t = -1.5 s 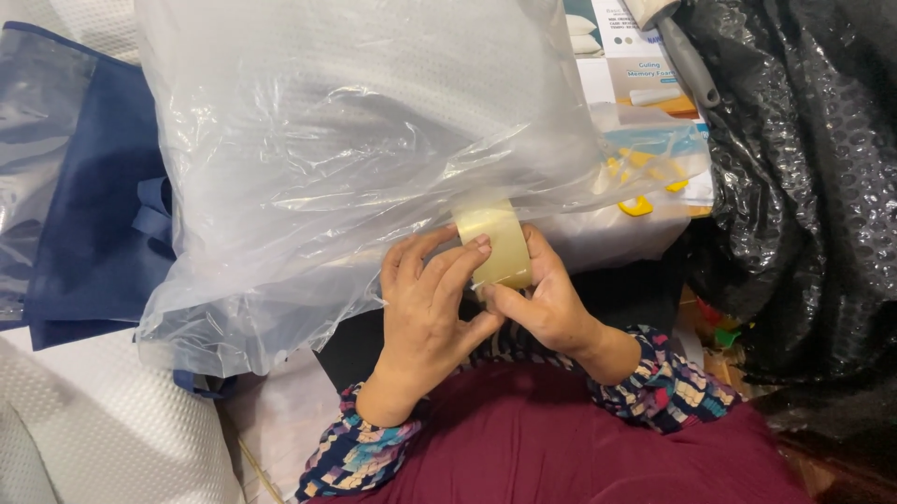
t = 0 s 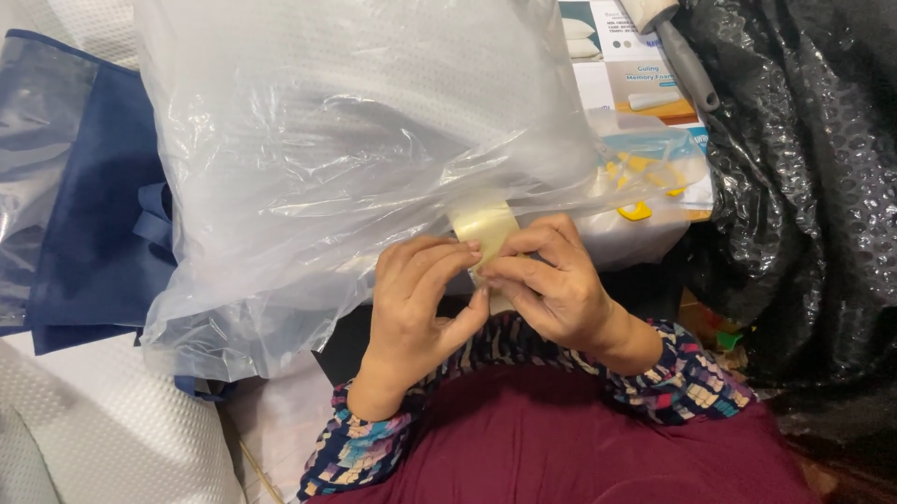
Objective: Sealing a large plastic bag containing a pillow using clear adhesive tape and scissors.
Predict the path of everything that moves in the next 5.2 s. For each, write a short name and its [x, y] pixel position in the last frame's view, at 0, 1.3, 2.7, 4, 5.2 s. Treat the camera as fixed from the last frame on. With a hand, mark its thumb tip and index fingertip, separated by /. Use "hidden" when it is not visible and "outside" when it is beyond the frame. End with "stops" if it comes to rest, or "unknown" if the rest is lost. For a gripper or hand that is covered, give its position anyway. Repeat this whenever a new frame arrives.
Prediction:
left hand: [487, 281]/[481, 256] [511, 269]/[492, 250] [513, 276]/[508, 252] [514, 279]/[507, 252] [508, 284]/[499, 243]
right hand: [490, 271]/[487, 269] [526, 254]/[524, 256] [526, 266]/[501, 263] [515, 278]/[504, 271] [501, 282]/[503, 266]

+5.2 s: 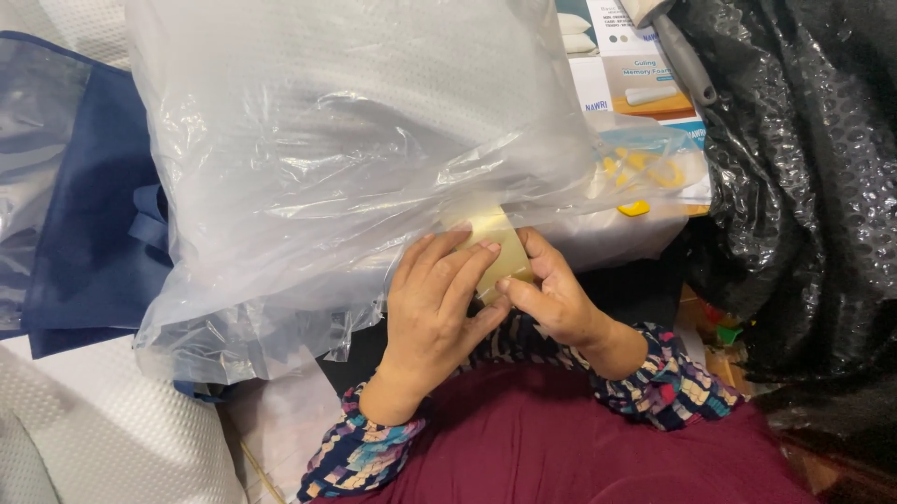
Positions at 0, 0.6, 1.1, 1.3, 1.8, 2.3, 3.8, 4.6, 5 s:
left hand: [506, 283]/[496, 242] [508, 283]/[496, 239] [506, 282]/[496, 240] [510, 287]/[499, 243] [511, 285]/[498, 242] [510, 283]/[493, 237] [493, 277]/[484, 262] [489, 271]/[480, 277] [490, 273]/[481, 278]
right hand: [500, 281]/[501, 264] [493, 290]/[497, 254] [489, 293]/[493, 257] [486, 291]/[490, 257] [487, 293]/[491, 259] [503, 288]/[509, 243] [487, 269]/[485, 267] [503, 264]/[504, 258] [496, 270]/[503, 270]

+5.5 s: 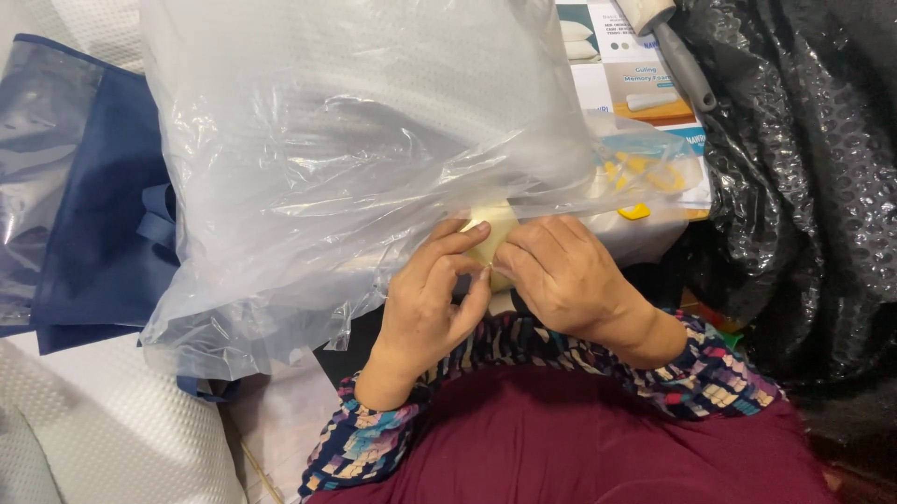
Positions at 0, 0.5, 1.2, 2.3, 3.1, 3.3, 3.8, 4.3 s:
left hand: [489, 268]/[480, 273] [487, 261]/[480, 267] [497, 276]/[487, 258] [498, 260]/[490, 259] [497, 267]/[490, 259] [497, 267]/[487, 264] [495, 254]/[485, 257] [482, 255]/[477, 241]
right hand: [499, 262]/[501, 249] [495, 256]/[496, 244] [520, 250]/[522, 248] [511, 249]/[510, 243] [506, 256]/[509, 251] [508, 257]/[509, 250] [499, 250]/[503, 239] [511, 264]/[501, 234]

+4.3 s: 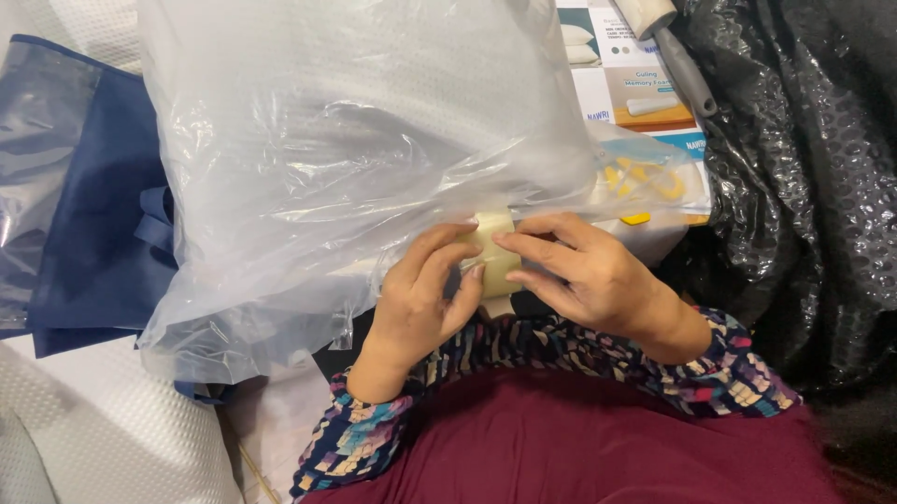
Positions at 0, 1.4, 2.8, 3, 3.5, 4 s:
left hand: [481, 261]/[476, 247] [496, 281]/[488, 256] [508, 291]/[486, 267] [502, 275]/[486, 267] [495, 269]/[486, 272] [492, 267]/[484, 266]
right hand: [510, 270]/[501, 240] [519, 267]/[516, 259] [510, 265]/[507, 268] [510, 267]/[511, 266] [505, 267]/[506, 261] [507, 261]/[504, 253]

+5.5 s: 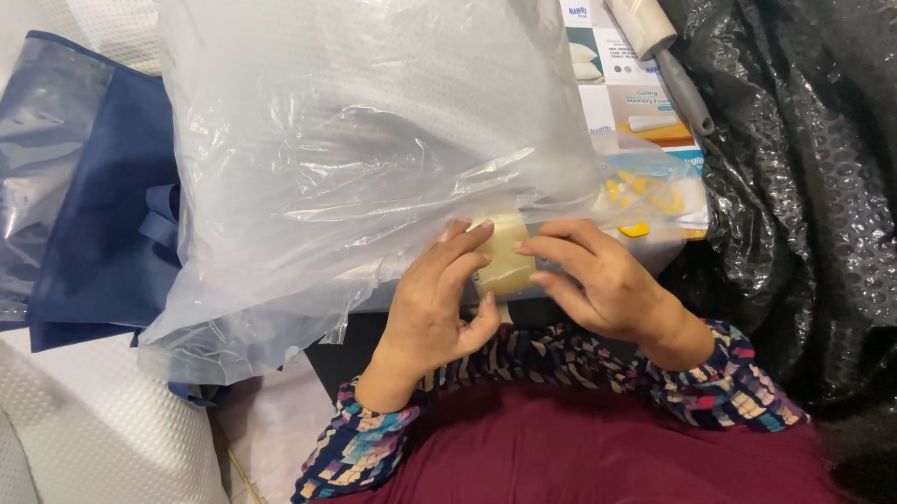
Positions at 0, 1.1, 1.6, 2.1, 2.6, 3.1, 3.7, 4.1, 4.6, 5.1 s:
left hand: [496, 288]/[491, 259] [495, 289]/[489, 255] [507, 279]/[491, 243] [504, 280]/[501, 249] [513, 271]/[500, 251] [506, 274]/[503, 252] [503, 271]/[498, 264] [508, 289]/[490, 263] [498, 260]/[488, 257] [493, 281]/[499, 278]
right hand: [529, 272]/[520, 248] [496, 271]/[488, 266] [514, 270]/[510, 264] [510, 262]/[507, 257] [530, 262]/[527, 266] [527, 255]/[522, 250] [522, 267]/[515, 256] [517, 269]/[512, 267] [523, 255]/[516, 257] [521, 277]/[510, 275]

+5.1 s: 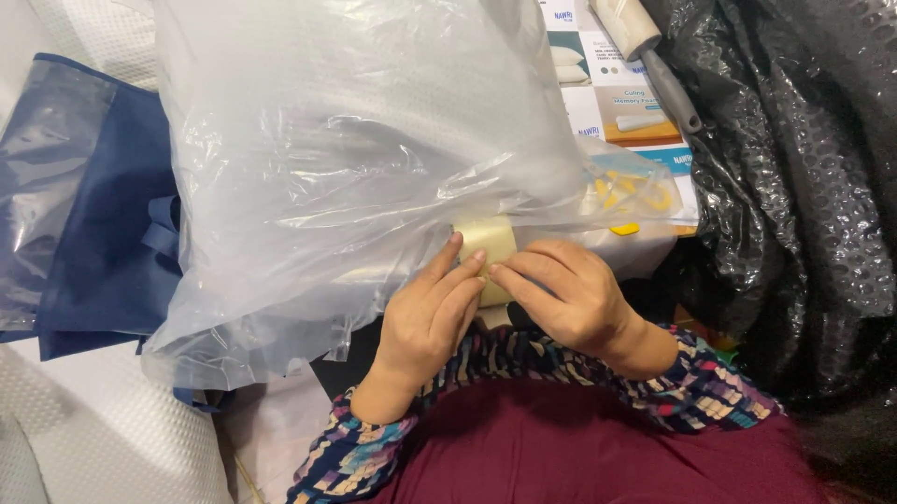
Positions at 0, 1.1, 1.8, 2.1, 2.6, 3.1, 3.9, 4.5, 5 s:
left hand: [480, 281]/[486, 277] [484, 289]/[482, 271] [480, 300]/[478, 275] [483, 290]/[489, 273] [474, 289]/[470, 288] [468, 287]/[465, 289] [468, 294]/[474, 293] [482, 294]/[482, 292] [475, 290]/[476, 293]

